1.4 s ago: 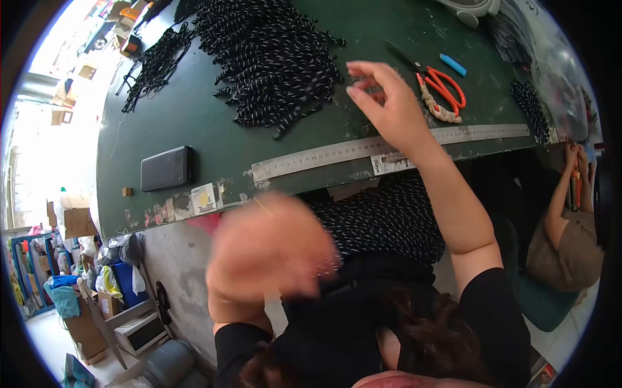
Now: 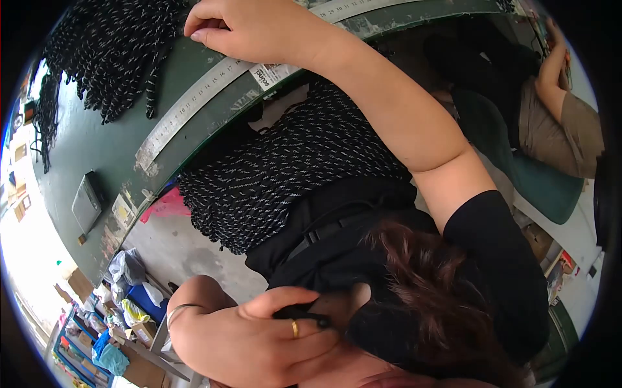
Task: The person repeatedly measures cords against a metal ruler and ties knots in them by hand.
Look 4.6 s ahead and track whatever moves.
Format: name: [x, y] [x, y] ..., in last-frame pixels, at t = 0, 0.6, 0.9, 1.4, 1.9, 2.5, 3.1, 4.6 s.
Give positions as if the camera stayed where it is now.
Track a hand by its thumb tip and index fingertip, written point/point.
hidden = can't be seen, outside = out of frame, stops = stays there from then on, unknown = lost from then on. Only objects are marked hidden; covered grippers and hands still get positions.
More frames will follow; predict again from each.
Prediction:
black cord with white flecks: [299, 313] [304, 318] hidden hidden hidden [230, 226] [287, 144] [149, 167]

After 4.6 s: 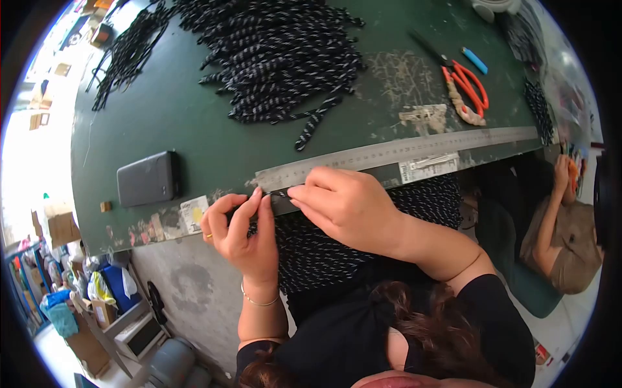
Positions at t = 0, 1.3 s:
black cord with white flecks: [277, 194] [351, 217]
left hand: [267, 200]/[260, 192] [339, 222]/[342, 216]
right hand: [307, 202]/[302, 194] [363, 219]/[365, 210]

